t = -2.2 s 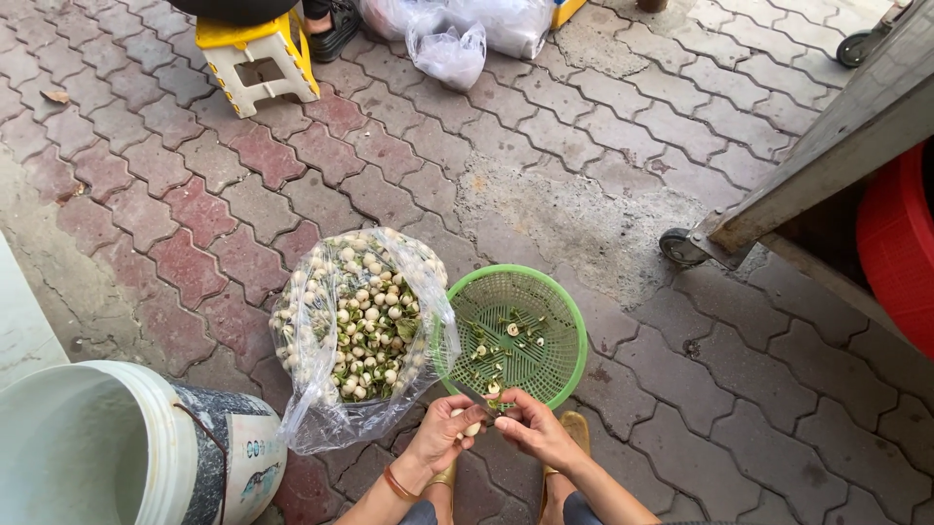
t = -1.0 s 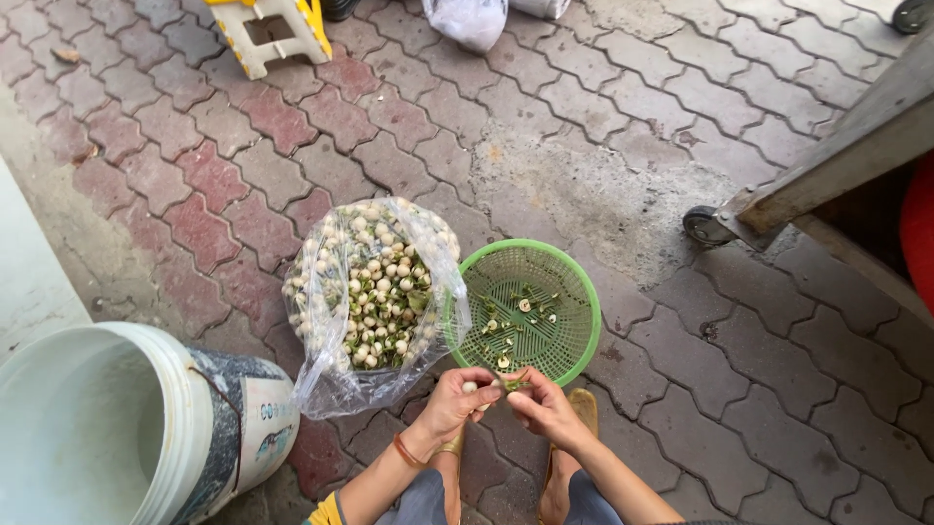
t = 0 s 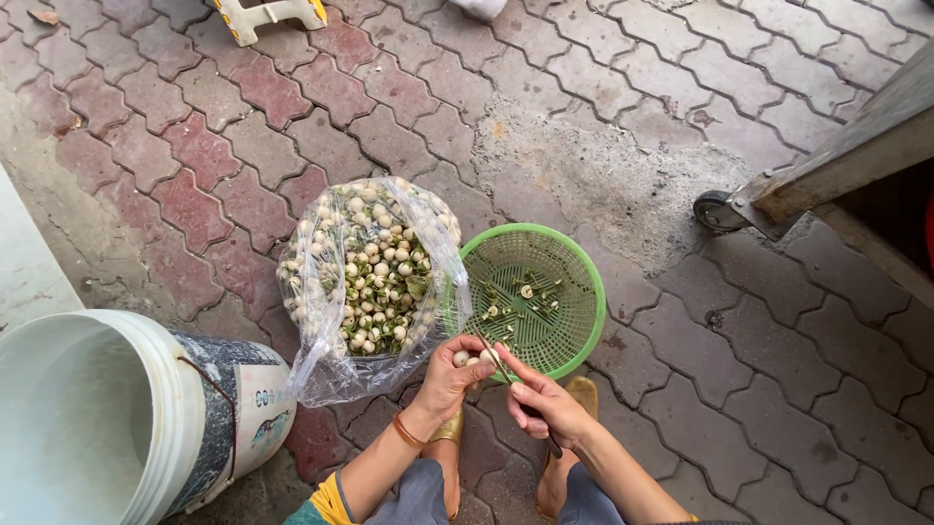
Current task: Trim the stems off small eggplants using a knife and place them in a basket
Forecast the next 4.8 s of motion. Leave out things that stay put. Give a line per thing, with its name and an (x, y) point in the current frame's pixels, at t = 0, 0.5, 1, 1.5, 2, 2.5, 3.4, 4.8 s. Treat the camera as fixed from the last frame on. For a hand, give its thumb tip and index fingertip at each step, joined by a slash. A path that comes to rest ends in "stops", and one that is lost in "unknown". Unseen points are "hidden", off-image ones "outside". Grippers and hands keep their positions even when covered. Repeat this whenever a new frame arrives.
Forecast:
small dark-handled knife: (517, 385) (540, 379) (526, 376) (504, 362) (523, 357) (510, 367) (512, 364) (536, 350)
handful of small white eggplants: (476, 359) (483, 358) (489, 368) (482, 384) (491, 370) (485, 369) (487, 376) (488, 349)
left hand: (496, 366)/(484, 349) (500, 365)/(490, 344) (490, 360)/(496, 347) (487, 358)/(492, 358) (489, 355)/(491, 351) (487, 355)/(482, 356) (495, 353)/(494, 348) (498, 351)/(494, 332)
right hand: (514, 388)/(498, 349) (534, 366)/(523, 336) (528, 380)/(510, 348) (508, 378)/(498, 339) (518, 369)/(513, 328) (507, 378)/(499, 340) (515, 375)/(506, 347) (535, 350)/(523, 340)

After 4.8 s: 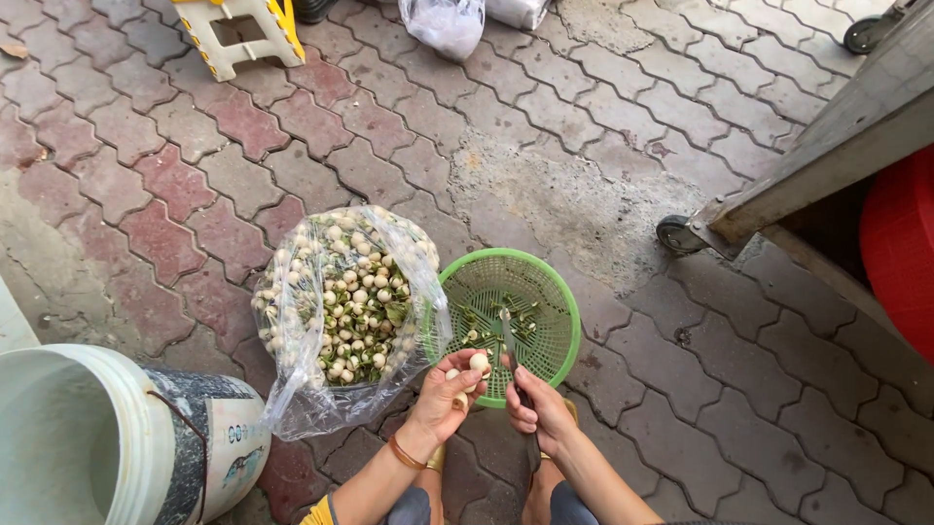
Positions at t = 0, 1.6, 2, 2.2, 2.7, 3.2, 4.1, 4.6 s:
small dark-handled knife: (515, 372) (508, 395) (508, 381) (504, 386) (491, 392) (478, 390) (499, 381) (532, 415)
handful of small white eggplants: (468, 373) (368, 404) hidden hidden hidden hidden hidden hidden
handful of small white eggplants: hidden hidden hidden hidden (364, 349) (465, 372) (474, 371) (376, 345)
left hand: (479, 375)/(474, 355) (348, 397)/(364, 374) unknown
right hand: (515, 372)/(503, 362) (510, 398)/(497, 367) (507, 386)/(500, 357) (505, 388)/(494, 365) (492, 398)/(481, 373) (472, 402)/(469, 354) (500, 386)/(485, 354) (510, 376)/(523, 344)

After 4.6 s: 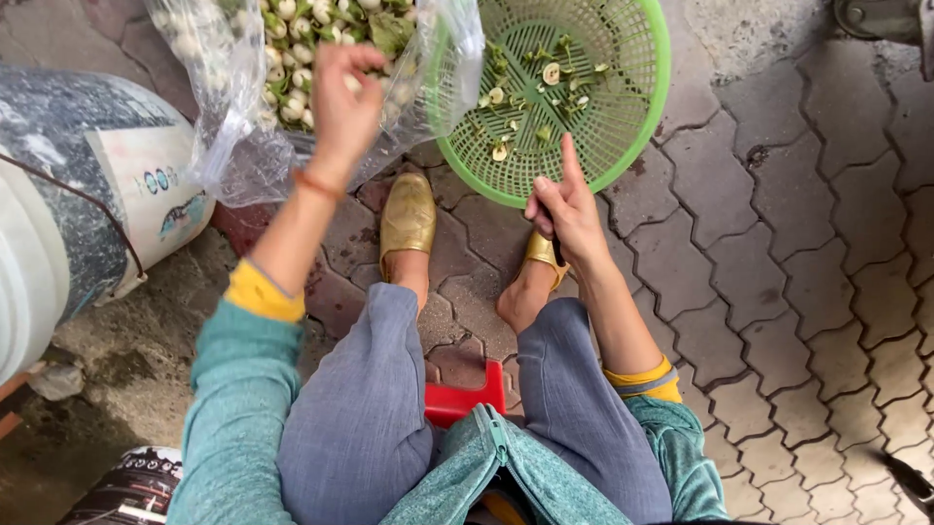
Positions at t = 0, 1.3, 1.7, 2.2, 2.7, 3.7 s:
small dark-handled knife: (552, 230) (504, 197) (502, 199) (523, 186) (511, 216) (552, 179)
handful of small white eggplants: (352, 86) (478, 163) (471, 171) (490, 176) (478, 158) (502, 154)
left hand: (385, 92)/(383, 64) (479, 169)/(480, 150) (479, 176)/(487, 162) (484, 180)/(496, 161) (479, 165)/(480, 143) (498, 153)/(507, 130)
right hand: (539, 180)/(567, 133) (508, 212)/(497, 161) (502, 213)/(495, 172) (524, 188)/(517, 171) (507, 206)/(497, 150) (557, 171)/(550, 120)

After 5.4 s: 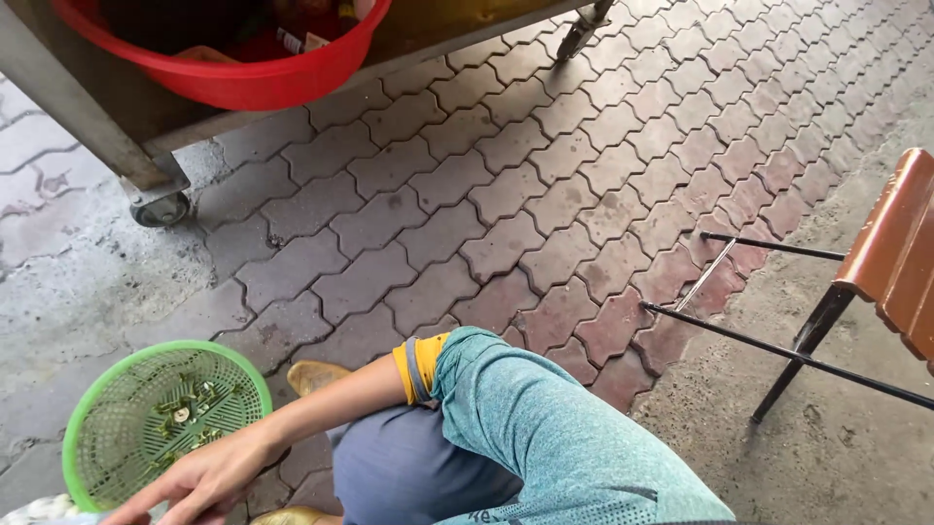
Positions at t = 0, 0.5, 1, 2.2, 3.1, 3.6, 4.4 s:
small dark-handled knife: hidden hidden outside outside outside (122, 512) (189, 493)
right hand: outside outside outside outside outside (111, 509)/outside (178, 501)/(147, 502)

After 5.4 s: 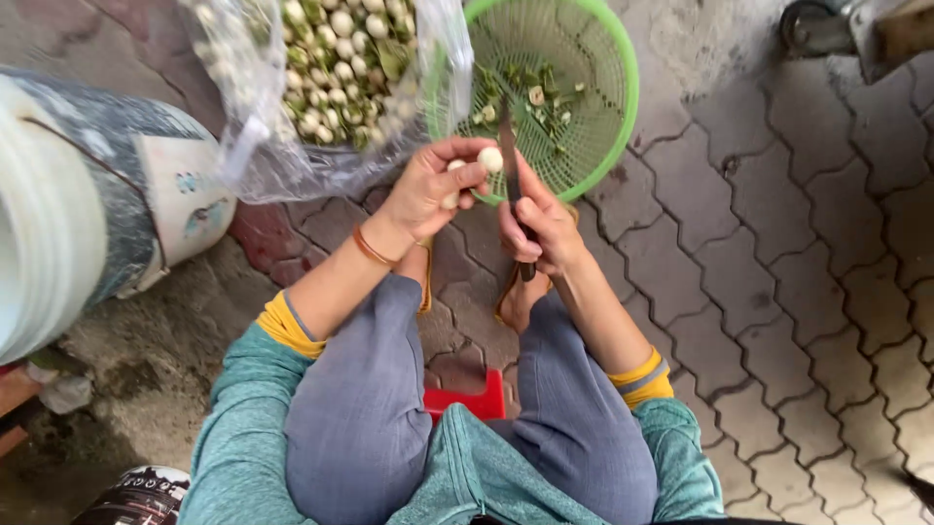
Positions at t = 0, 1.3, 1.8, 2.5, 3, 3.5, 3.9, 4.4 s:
small dark-handled knife: (514, 190) (475, 195) (497, 202) (524, 181) (511, 193) (510, 181) (523, 180) (514, 189)
handful of small white eggplants: (473, 171) (448, 174) (456, 193) (481, 166) (471, 174) (442, 179) (339, 95) (341, 103)
left hand: (485, 172)/(487, 148) (461, 181)/(463, 159) (491, 208)/(490, 184) (502, 177)/(505, 156) (483, 167)/(499, 160) (444, 176)/(461, 160) (358, 100)/(354, 93) (320, 110)/(329, 106)
right hand: (521, 203)/(504, 149) (476, 214)/(479, 153) (501, 218)/(497, 184) (528, 188)/(513, 162) (518, 198)/(501, 158) (508, 184)/(495, 151) (521, 179)/(516, 155) (514, 183)/(499, 162)

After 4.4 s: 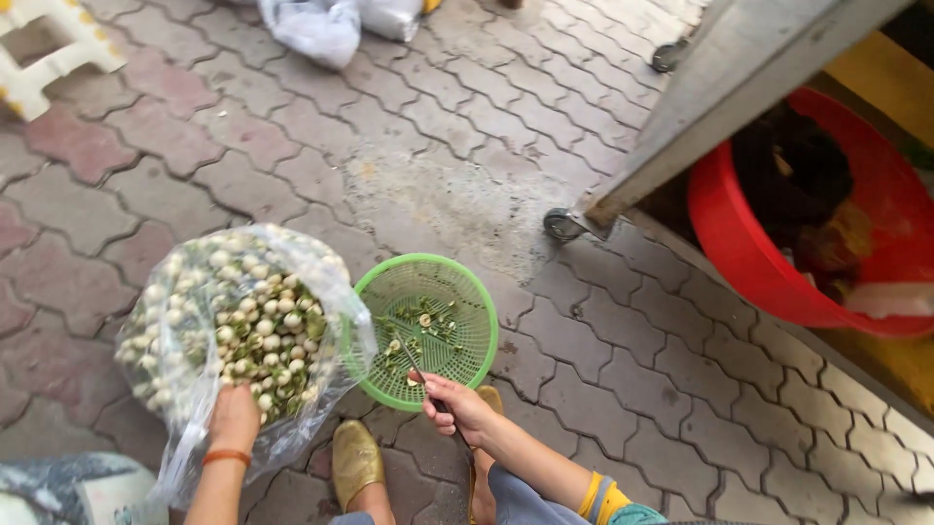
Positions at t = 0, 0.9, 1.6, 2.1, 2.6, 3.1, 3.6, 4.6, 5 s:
small dark-handled knife: (429, 391) (432, 426) (416, 419) (417, 413) (425, 413) (439, 384) (427, 411) (427, 414) (438, 396)
handful of small white eggplants: (262, 390) (280, 394) (382, 408) (383, 415) (381, 429) (377, 409) (375, 419) (343, 421) (214, 496)
left hand: (242, 404)/(250, 398) (269, 388)/(274, 379) (379, 396)/(386, 376) (396, 413)/(397, 392) (403, 417)/(401, 405) (380, 399)/(386, 381) (383, 404)/(392, 387) (342, 426)/(337, 398) outside
right hand: (426, 386)/(410, 376) (408, 404)/(392, 381) (412, 413)/(395, 369) (418, 422)/(400, 387) (425, 419)/(411, 402) (437, 371)/(436, 395) (424, 406)/(398, 383) (429, 408)/(398, 392) (434, 388)/(410, 379)

